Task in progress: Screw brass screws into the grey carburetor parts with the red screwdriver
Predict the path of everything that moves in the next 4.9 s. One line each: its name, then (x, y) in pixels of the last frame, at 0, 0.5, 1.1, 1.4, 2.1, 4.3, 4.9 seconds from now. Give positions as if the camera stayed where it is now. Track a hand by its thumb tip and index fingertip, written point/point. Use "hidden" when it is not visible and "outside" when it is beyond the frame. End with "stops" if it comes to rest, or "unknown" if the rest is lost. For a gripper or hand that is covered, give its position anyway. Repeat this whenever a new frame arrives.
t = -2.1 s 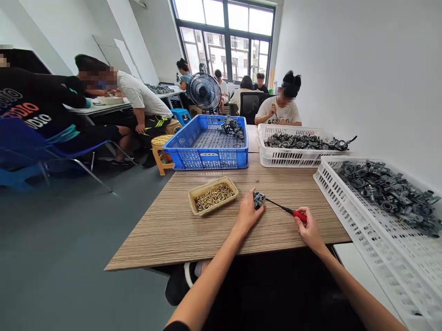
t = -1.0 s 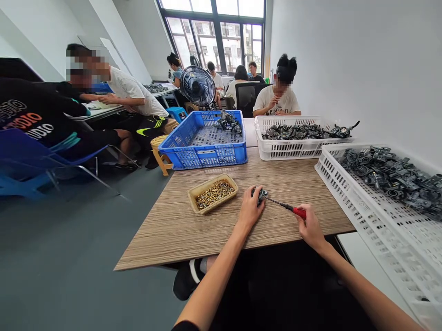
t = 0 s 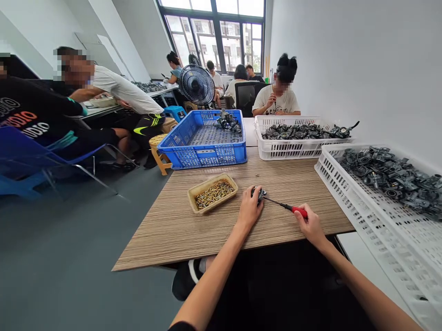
red-handled screwdriver: (291, 208) (291, 207) (294, 206) (297, 199) (296, 189) stops
left hand: (260, 199)/(263, 186) (260, 199)/(263, 186) (260, 199)/(260, 186) (264, 202)/(259, 182) (255, 192)/(253, 186) (258, 202)/(255, 194) (259, 204)/(257, 196)
right hand: (295, 210)/(298, 213) (294, 212)/(298, 210) (299, 207)/(300, 213) (302, 199)/(305, 203) (257, 201)/(261, 192) (414, 193)/(430, 193) (425, 205)/(436, 209)

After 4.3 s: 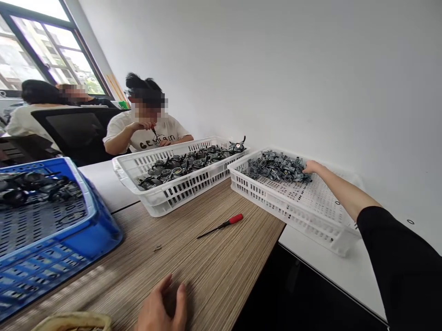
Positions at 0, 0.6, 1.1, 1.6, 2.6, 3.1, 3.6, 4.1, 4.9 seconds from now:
grey carburetor part: hidden (306, 173) (313, 169) (235, 197) (190, 271) (188, 269) (187, 279) stops
left hand: (183, 286)/(172, 277) (187, 286)/(177, 274) (187, 277)/(186, 263) (193, 273)/(184, 260) (205, 271)/(186, 258) (187, 278)/(178, 263) (162, 297)/(152, 279) outside outside
right hand: (297, 169)/(302, 165) (304, 173)/(308, 172) (300, 151)/(313, 156) (238, 199)/(240, 188) (179, 278)/(181, 260) (227, 233)/(233, 235) (242, 228)/(246, 228) (245, 230)/(245, 229) (245, 230)/(244, 231)

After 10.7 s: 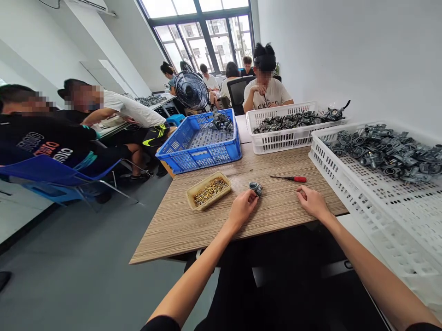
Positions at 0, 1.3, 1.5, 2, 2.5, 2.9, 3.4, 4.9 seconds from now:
red-handled screwdriver: (290, 178) (291, 185) (291, 191) (287, 194) stops
left hand: (256, 198)/(255, 198) (259, 193)/(255, 180) stops
right hand: (299, 193)/(297, 193) (299, 187)/(298, 189) (299, 190)/(301, 197) (295, 190)/(302, 203) (295, 191)/(301, 203) (293, 195)/(295, 195) (291, 198)/(296, 197) (291, 198)/(294, 201)

